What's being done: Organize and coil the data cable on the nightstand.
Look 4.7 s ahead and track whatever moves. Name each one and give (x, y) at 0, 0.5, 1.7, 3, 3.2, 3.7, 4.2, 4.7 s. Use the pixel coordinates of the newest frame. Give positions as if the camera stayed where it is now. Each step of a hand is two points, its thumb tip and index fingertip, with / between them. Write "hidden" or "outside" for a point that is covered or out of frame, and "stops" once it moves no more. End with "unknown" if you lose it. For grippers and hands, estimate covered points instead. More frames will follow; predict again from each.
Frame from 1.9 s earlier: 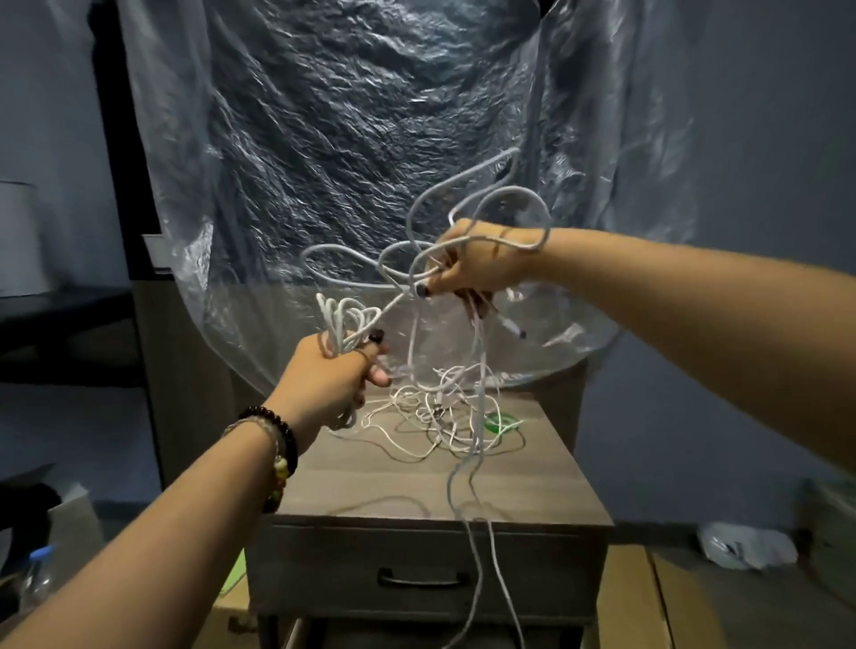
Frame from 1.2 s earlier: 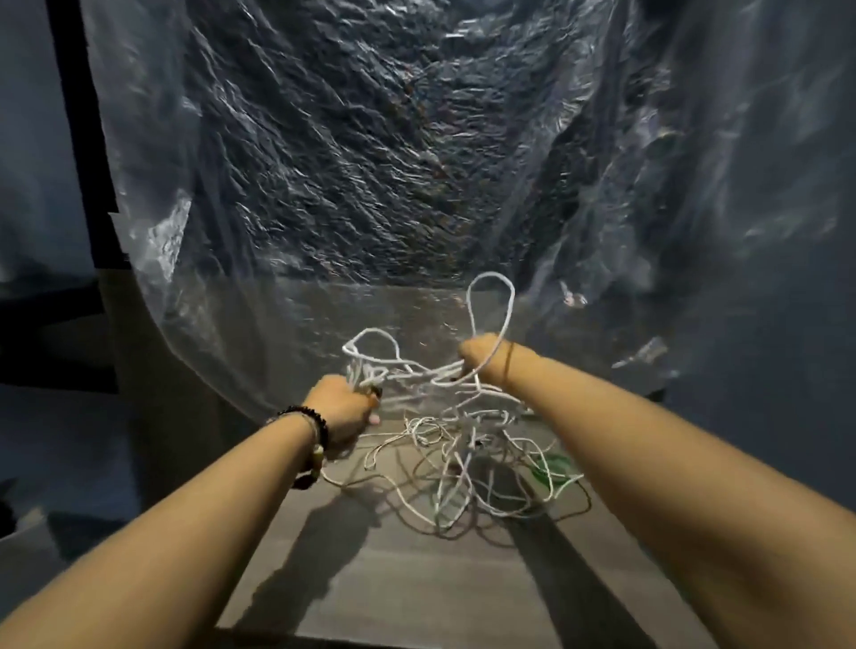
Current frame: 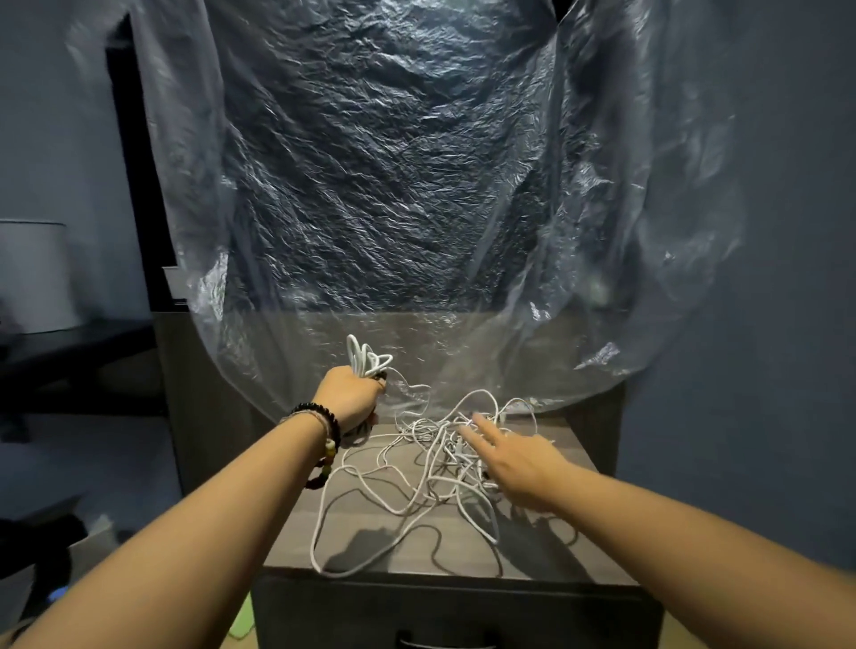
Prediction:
long white data cable: (374, 388) (354, 477) (429, 559) (344, 568) (317, 566) (334, 564) (321, 560) (302, 537)
left hand: (381, 382)/(379, 392) (368, 485)/(370, 496) (458, 567)/(456, 587) (376, 562)/(398, 567) (342, 534)/(357, 540) (361, 531)/(386, 550) (333, 527)/(344, 541) (313, 514)/(322, 529)
right hand: (500, 460)/(456, 420) (426, 614)/(429, 551) (462, 566)/(453, 495) (401, 599)/(391, 593) (415, 580)/(408, 581) (392, 607)/(383, 598) (448, 565)/(446, 569) (416, 406)/(410, 405)

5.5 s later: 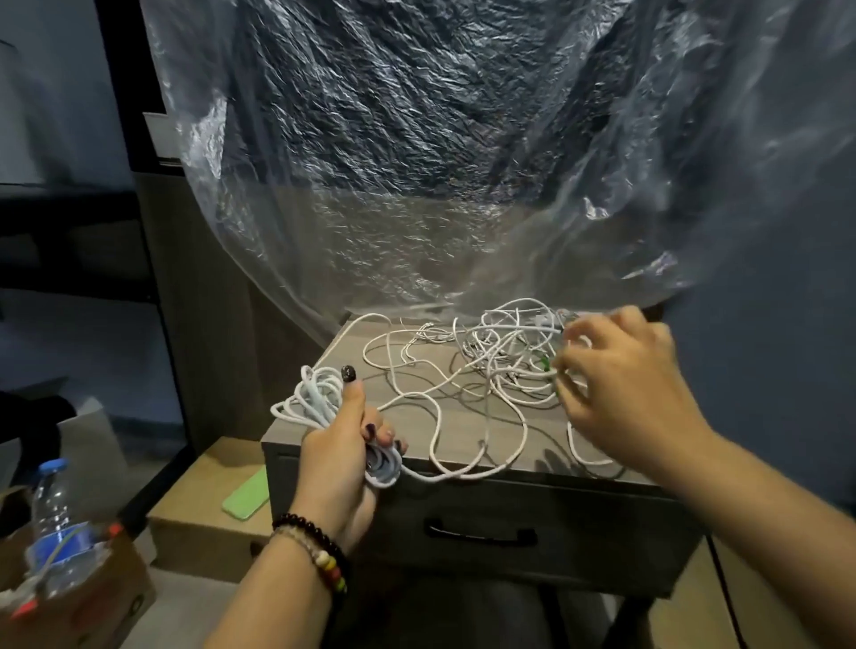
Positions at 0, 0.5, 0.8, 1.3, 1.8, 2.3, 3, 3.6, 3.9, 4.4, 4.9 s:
long white data cable: (341, 408) (419, 447) (421, 451) (390, 478) (458, 542) (440, 509) (420, 488) (409, 460) (386, 462) (350, 465) (438, 503)
left hand: (356, 376)/(367, 416) (435, 403)/(459, 448) (437, 411)/(457, 435) (416, 443)/(461, 500) (501, 531)/(513, 558) (495, 500)/(476, 526) (457, 456)/(453, 481) (433, 441)/(438, 466) (400, 433)/(419, 446) (349, 416)/(364, 439) (467, 477)/(504, 517)
right hand: (560, 384)/(568, 386) (515, 550)/(503, 449) (513, 556)/(499, 552) (523, 522)/(513, 520) (527, 517)/(512, 514) (550, 495)/(549, 507) (498, 500)/(472, 474) (489, 513)/(476, 518) (477, 532)/(464, 533) (493, 565)/(462, 543) (518, 567)/(515, 563)

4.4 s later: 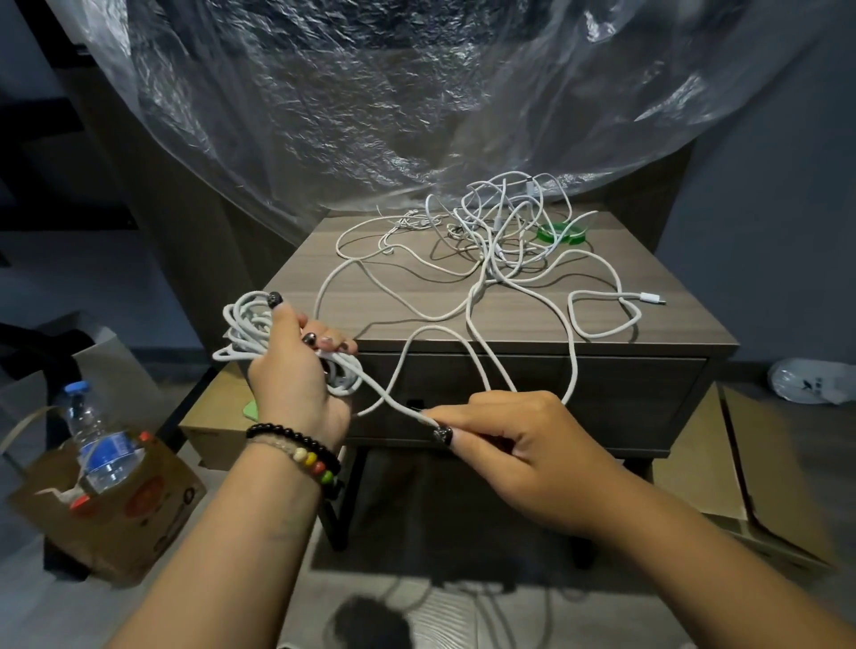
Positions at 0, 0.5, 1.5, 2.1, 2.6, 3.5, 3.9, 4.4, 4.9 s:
long white data cable: (288, 341) (385, 372) (382, 357) (303, 299) (265, 292) (379, 334) (394, 364) (406, 408) (450, 396)
left hand: (293, 296)/(307, 317) (416, 343)/(456, 378) (439, 356)/(427, 389) (325, 283)/(341, 305) (296, 280)/(310, 299) (441, 336)/(422, 340) (429, 342)/(442, 367) (419, 354)/(442, 377) (510, 383)/(497, 417)
right hand: (448, 427)/(416, 409) (477, 428)/(476, 425) (464, 333)/(473, 339) (305, 175)/(345, 169) (201, 42)/(237, 49) (449, 403)/(436, 399) (478, 447)/(457, 440) (502, 517)/(474, 531) (593, 470)/(592, 475)

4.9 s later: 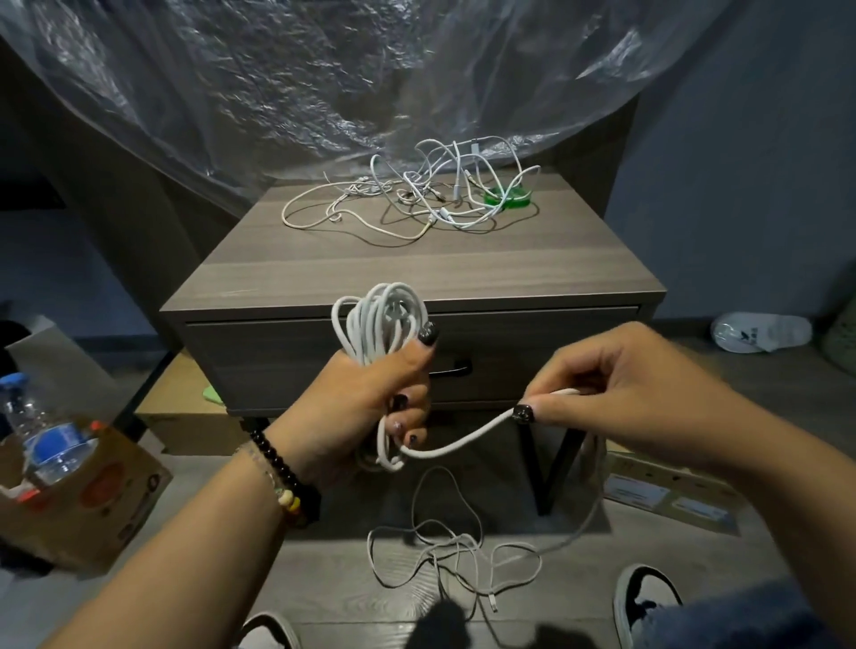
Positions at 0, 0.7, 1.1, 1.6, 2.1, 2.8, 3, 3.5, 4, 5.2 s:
long white data cable: (385, 348) (394, 386) (392, 397) (387, 381) (376, 467) (340, 492) (328, 520) (392, 433) (274, 293) (234, 249)
left hand: (442, 332)/(433, 366) (440, 363)/(448, 424) (437, 398)/(442, 432) (431, 387)/(429, 407) (392, 477)/(392, 487) (357, 500)/(358, 505) (355, 497)/(355, 502) (403, 438)/(399, 439) (305, 283)/(305, 296) (291, 241)/(319, 259)
right hand: (521, 407)/(519, 412) (469, 405)/(470, 407) (483, 403)/(478, 400) (491, 398)/(480, 402) (457, 550)/(467, 495) (430, 576)/(451, 521) (465, 577)/(461, 557) (457, 536)/(466, 542) (454, 252)/(473, 263) (405, 198)/(379, 125)

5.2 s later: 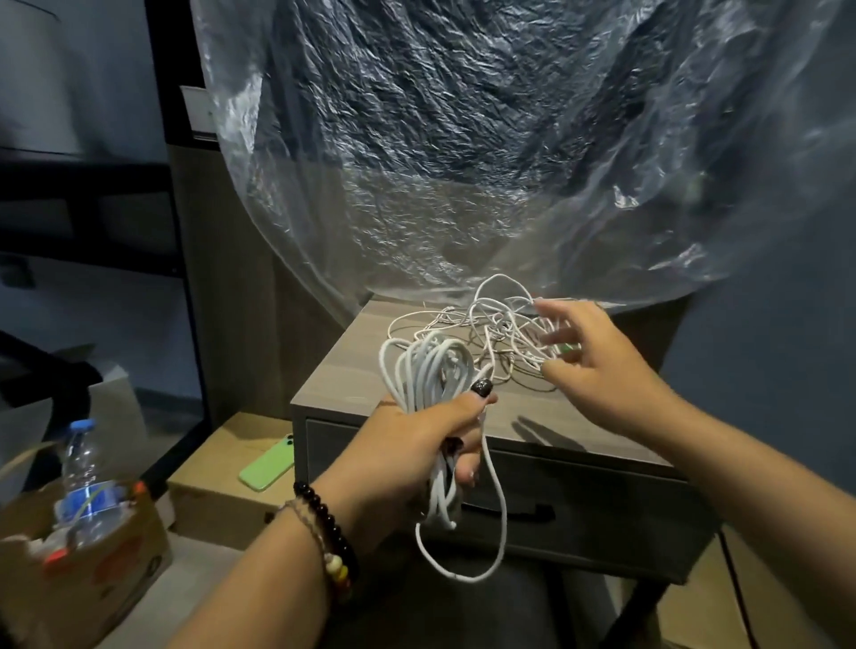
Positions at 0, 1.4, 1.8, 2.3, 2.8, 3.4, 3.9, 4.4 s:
long white data cable: (435, 388) (498, 490) (479, 501) (431, 485) (447, 486) (532, 553) (504, 546) (417, 474)
left hand: (486, 392)/(503, 410) (506, 425)/(518, 450) (542, 485)/(523, 494) (420, 425)/(446, 455) (482, 443)/(492, 486) (576, 541)/(587, 572) (511, 586)/(511, 589) (433, 475)/(434, 486)
right hand: (542, 359)/(529, 299) (611, 522)/(586, 504) (574, 543)/(556, 534) (571, 572)/(555, 591) (607, 593)/(592, 596) (597, 550)/(583, 541) (599, 493)/(599, 493) (590, 432)/(586, 437)

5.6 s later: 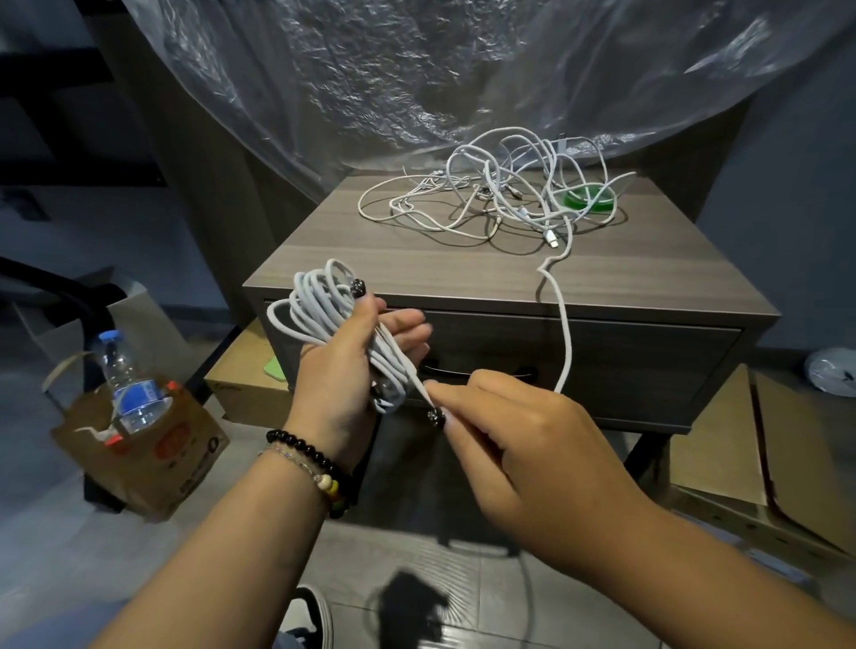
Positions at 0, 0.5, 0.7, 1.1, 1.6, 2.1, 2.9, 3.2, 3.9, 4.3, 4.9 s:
long white data cable: (345, 328) (311, 336) (338, 328) (392, 365) (424, 383) (454, 408) (423, 409) (370, 352) (359, 344) (321, 330) (178, 296)
left hand: (371, 290)/(396, 302) (307, 280)/(329, 302) (357, 272)/(376, 298) (429, 343)/(446, 360) (462, 369)/(493, 379) (468, 449)/(479, 465) (404, 424)/(396, 402) (380, 372)/(371, 366) (421, 304)/(402, 337) (358, 302)/(357, 311) (219, 242)/(240, 296)
right hand: (442, 413)/(416, 396) (475, 435)/(435, 417) (495, 410)/(482, 416) (486, 389)/(481, 390) (489, 382)/(488, 378) (522, 382)/(520, 381) (441, 370)/(440, 372) (473, 334)/(469, 339) (457, 383)/(425, 362) (447, 389)/(432, 383) (469, 381)/(454, 383)

